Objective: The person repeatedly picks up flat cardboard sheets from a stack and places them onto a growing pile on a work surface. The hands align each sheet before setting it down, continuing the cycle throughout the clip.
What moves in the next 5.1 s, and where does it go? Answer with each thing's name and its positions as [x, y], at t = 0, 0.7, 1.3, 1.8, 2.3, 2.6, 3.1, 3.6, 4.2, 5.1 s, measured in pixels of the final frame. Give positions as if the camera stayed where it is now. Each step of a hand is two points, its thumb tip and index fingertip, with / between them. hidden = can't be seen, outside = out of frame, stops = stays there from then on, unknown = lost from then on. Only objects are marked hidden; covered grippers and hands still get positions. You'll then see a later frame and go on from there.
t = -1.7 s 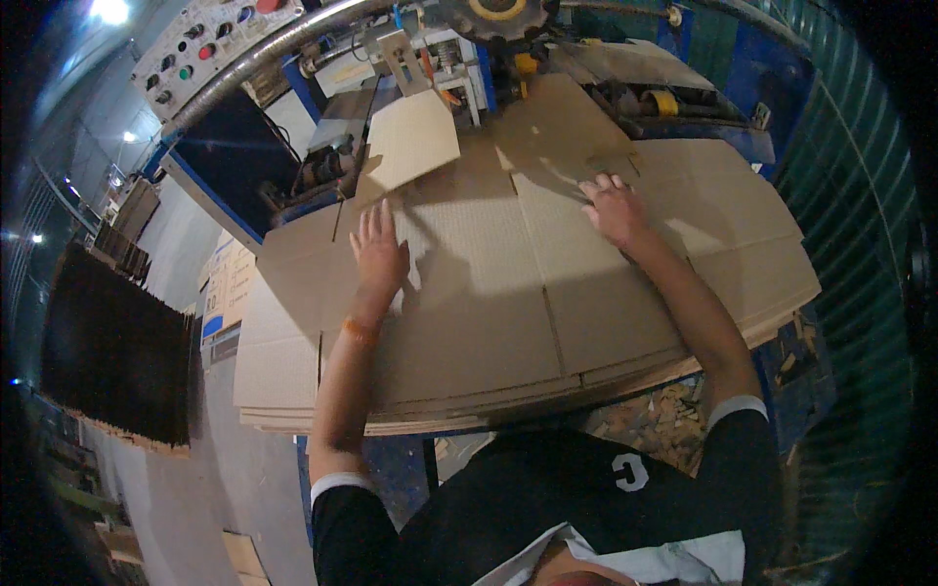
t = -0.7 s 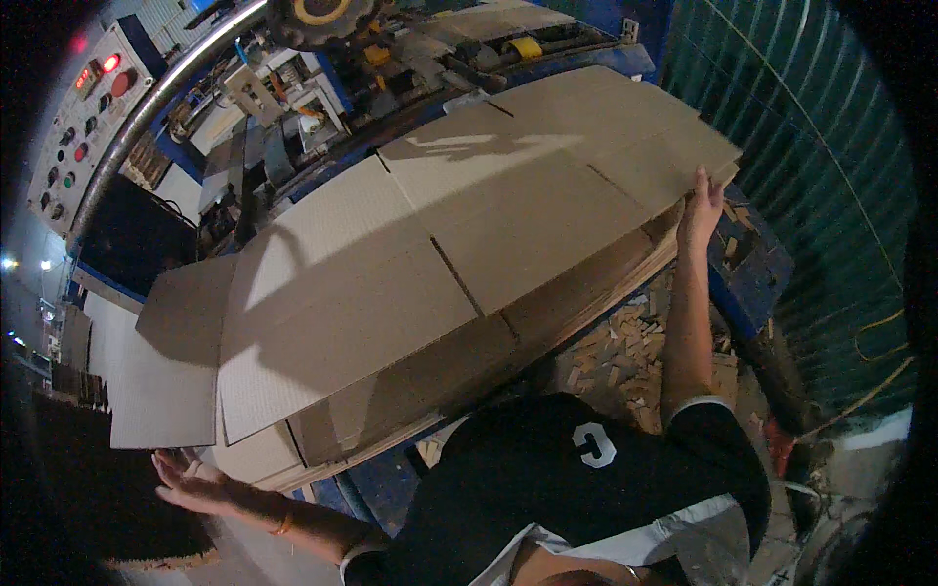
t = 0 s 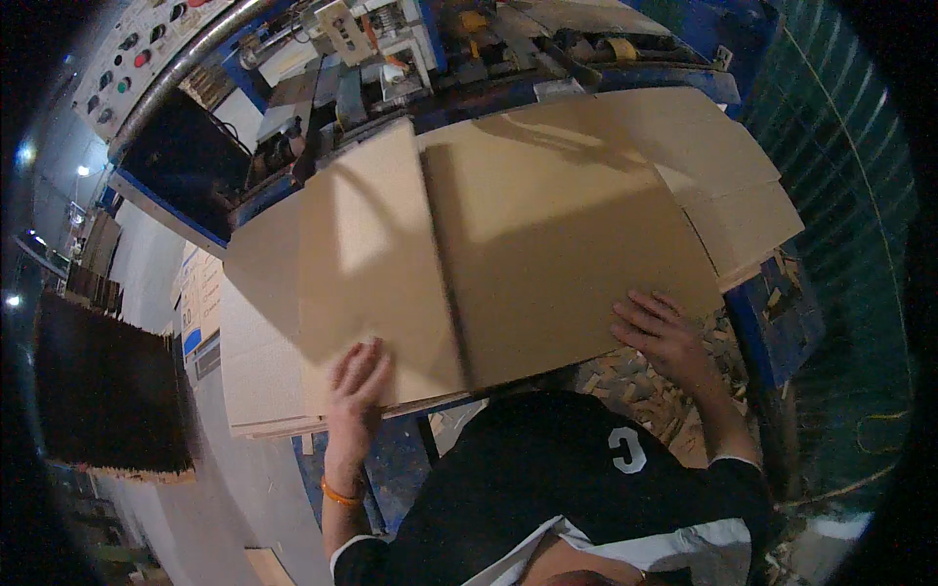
brown cardboard sheet: [506, 256] [444, 149] [405, 82] [405, 82] hidden hidden hidden hidden hidden hidden
brown cardboard sheet: [703, 176] [703, 176] [703, 176] [434, 256] [445, 236] [474, 257] [492, 254] [471, 182] [427, 101] hidden
brown cardboard sheet: hidden hidden hidden hidden [466, 348] [466, 348] [466, 348] [466, 348] [466, 348] [426, 269]
left hand: [371, 389]/[380, 358] [378, 238]/[377, 200] [296, 324]/[247, 336] [268, 388]/[243, 399] [172, 334]/[138, 337] [206, 363]/[205, 356] [394, 381]/[410, 345] [377, 281]/[380, 236] [362, 232]/[330, 197] [271, 380]/[244, 398]
right hand: [637, 341]/[621, 330] [581, 198]/[570, 167] [693, 202]/[701, 178] [737, 224]/[748, 211] [774, 211]/[789, 212] [799, 225]/[810, 207] [641, 347]/[629, 326] [600, 252]/[586, 203] [616, 195]/[608, 156] [764, 196]/[761, 187]

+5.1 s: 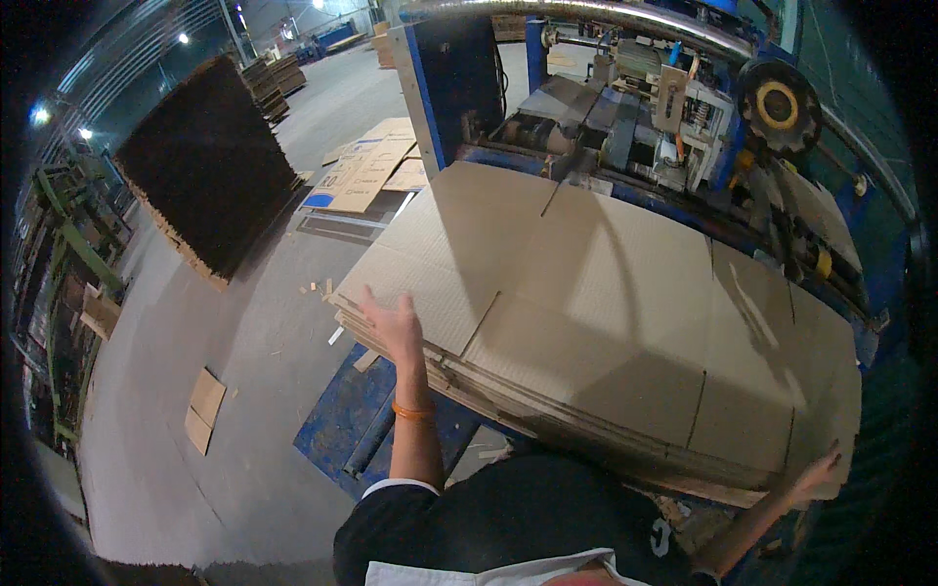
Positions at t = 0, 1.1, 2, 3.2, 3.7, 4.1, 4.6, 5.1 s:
brown cardboard sheet: [616, 322] [676, 351] [678, 297] [677, 195] [677, 195] hidden hidden hidden
brown cardboard sheet: hidden hidden [631, 398] [631, 398] [609, 313] [617, 283] [654, 335] [664, 347]
left hand: [405, 292]/[364, 284] [371, 275]/[368, 260] [546, 313]/[584, 287] [444, 304]/[389, 294] [449, 297]/[404, 276] [401, 216]/[350, 199] [405, 294]/[402, 278] [509, 379]/[549, 361]
right hand: [834, 450]/[837, 442] [836, 487]/[853, 474] [741, 414]/[747, 389] [719, 321]/[740, 293] [791, 466]/[805, 468] [805, 457]/[824, 459] [824, 491]/[842, 481] [685, 485]/[694, 456]

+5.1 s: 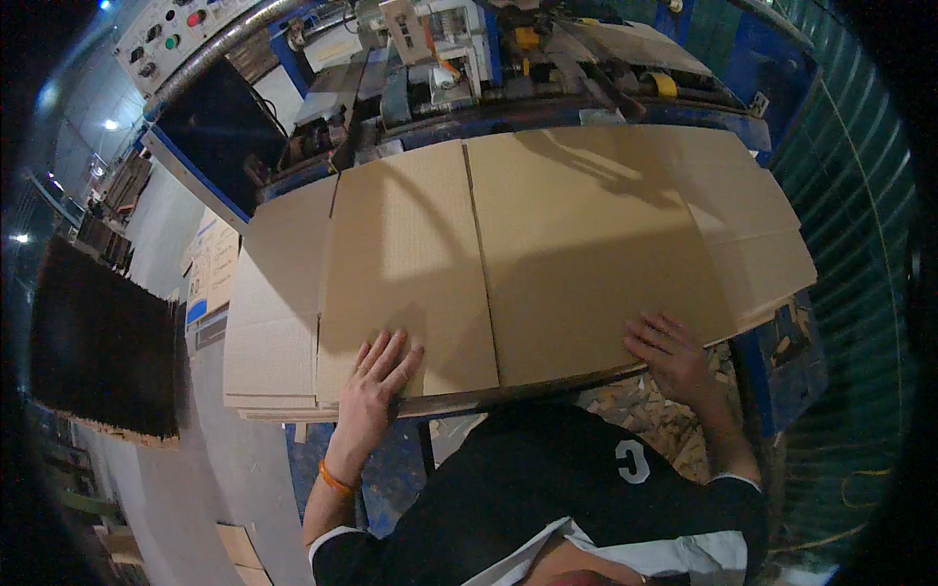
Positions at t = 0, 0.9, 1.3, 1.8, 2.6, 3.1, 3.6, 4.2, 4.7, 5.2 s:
brown cardboard sheet: [520, 264] [497, 129] [471, 74] hidden hidden hidden hidden hidden hidden hidden
brown cardboard sheet: [733, 220] [733, 220] [534, 250] [544, 249] [528, 271] [514, 211] [514, 195] [493, 107] hidden hidden
brown cardboard sheet: hidden hidden hidden [518, 332] [518, 332] [518, 332] [518, 332] [518, 332] [566, 244] [538, 244]
left hand: [398, 382]/[419, 345] [373, 192]/[366, 156] [271, 353]/[236, 366] [184, 361]/[171, 361] [389, 385]/[406, 352] [390, 306]/[408, 268] [386, 286]/[385, 240] [371, 214]/[350, 173] [276, 339]/[246, 332] [220, 363]/[216, 358]
right hand: [640, 368]/[627, 340] [588, 185]/[593, 156] [750, 271]/[776, 266] [779, 263]/[788, 262] [637, 379]/[620, 362] [626, 299]/[618, 250] [617, 286]/[607, 245] [581, 197]/[582, 167] [739, 262]/[768, 263] [798, 236]/[800, 231]

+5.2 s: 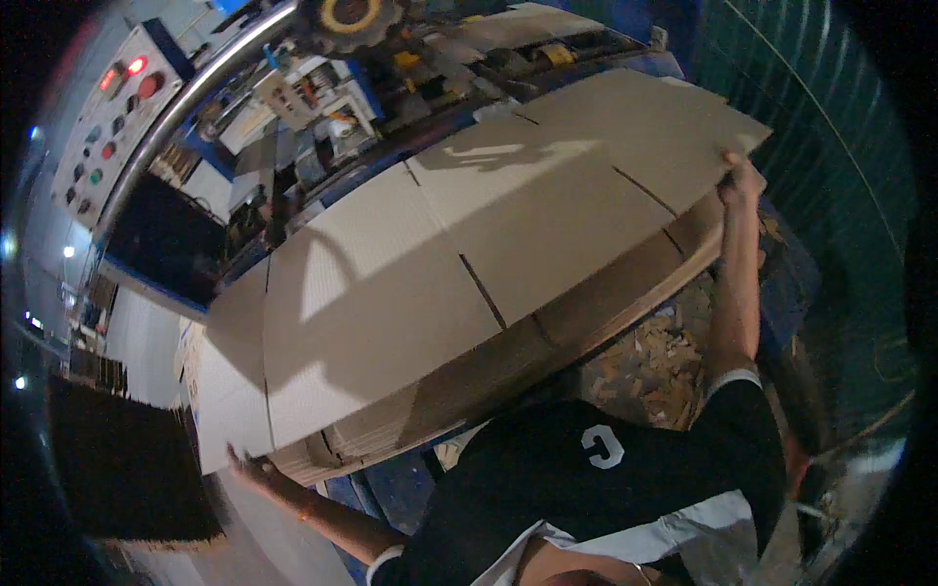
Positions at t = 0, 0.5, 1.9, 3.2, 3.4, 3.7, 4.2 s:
brown cardboard sheet: [454, 256] [461, 279] [338, 128] hidden hidden hidden hidden
brown cardboard sheet: [491, 359] [491, 359] [491, 359] [449, 295] [471, 277] [461, 257] [418, 183]
left hand: [227, 449]/[223, 446] [352, 434]/[343, 406] [276, 403]/[245, 426] [310, 443]/[293, 421] [385, 419]/[392, 383] [388, 394]/[392, 357] [358, 269]/[352, 232]
right hand: [731, 147]/[732, 142] [596, 349]/[571, 338] [653, 196]/[657, 164] [670, 303]/[662, 289] [634, 326]/[607, 318] [616, 300]/[591, 268] [541, 190]/[523, 158]

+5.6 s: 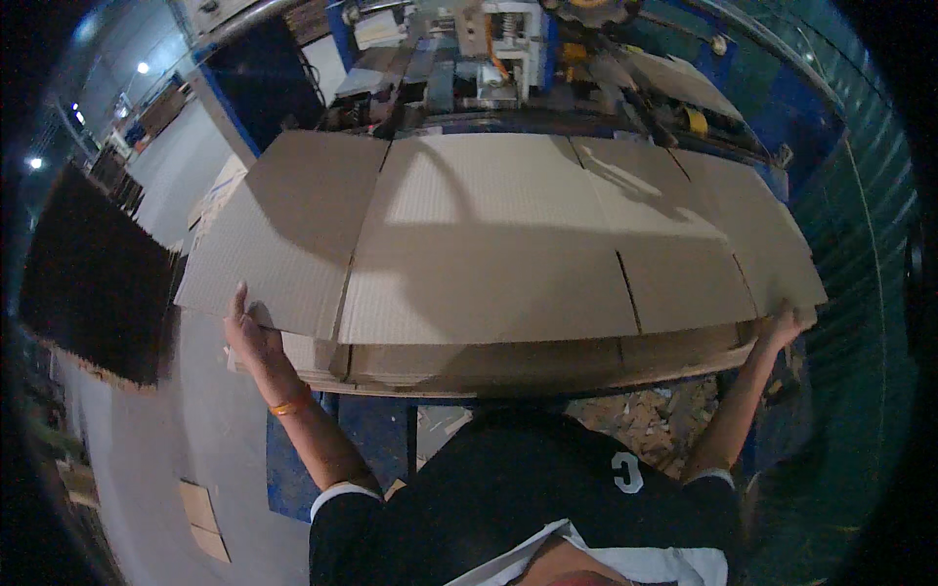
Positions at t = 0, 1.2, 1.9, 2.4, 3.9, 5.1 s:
brown cardboard sheet: [506, 242] [553, 198] [515, 104] [515, 104] hidden hidden
brown cardboard sheet: [506, 362] [506, 362] [506, 362] [497, 272] [541, 221] hidden
left hand: [240, 285]/[237, 277] [424, 271]/[450, 236] [421, 226]/[391, 178] [302, 315]/[258, 319] [427, 307]/[453, 274] [269, 323]/[232, 334]
right hand: [787, 297]/[796, 296] [654, 316]/[656, 261] [660, 243]/[663, 207] [745, 319]/[759, 314] [665, 309]/[664, 273] [739, 301]/[761, 293]

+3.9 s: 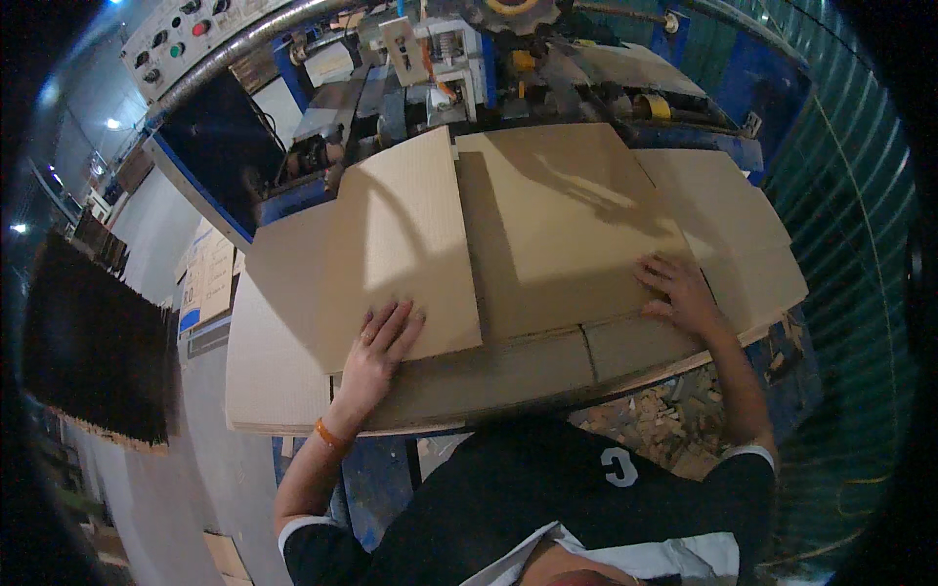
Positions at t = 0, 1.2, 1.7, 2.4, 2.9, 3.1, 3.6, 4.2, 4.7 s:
brown cardboard sheet: [520, 366] [520, 366] [529, 273] [534, 303] [527, 259] [516, 215] [507, 160] [509, 117] hidden
brown cardboard sheet: hidden hidden [730, 239] [730, 239] [730, 239] [730, 239] [730, 239] [730, 239] [567, 270]
left hand: [401, 348]/[420, 312] [259, 377]/[226, 391] [183, 383]/[171, 377] [373, 404]/[387, 374] [392, 361]/[413, 325] [388, 301]/[400, 262] [379, 209]/[380, 175] [312, 275]/[282, 258] [241, 377]/[212, 385]
right hand: [646, 311]/[641, 275] [726, 287]/[747, 275] [786, 279]/[787, 274] [649, 401]/[643, 381] [630, 356]/[621, 308] [613, 291]/[606, 237] [567, 208]/[573, 177] [570, 237]/[583, 199] [731, 273]/[755, 267]

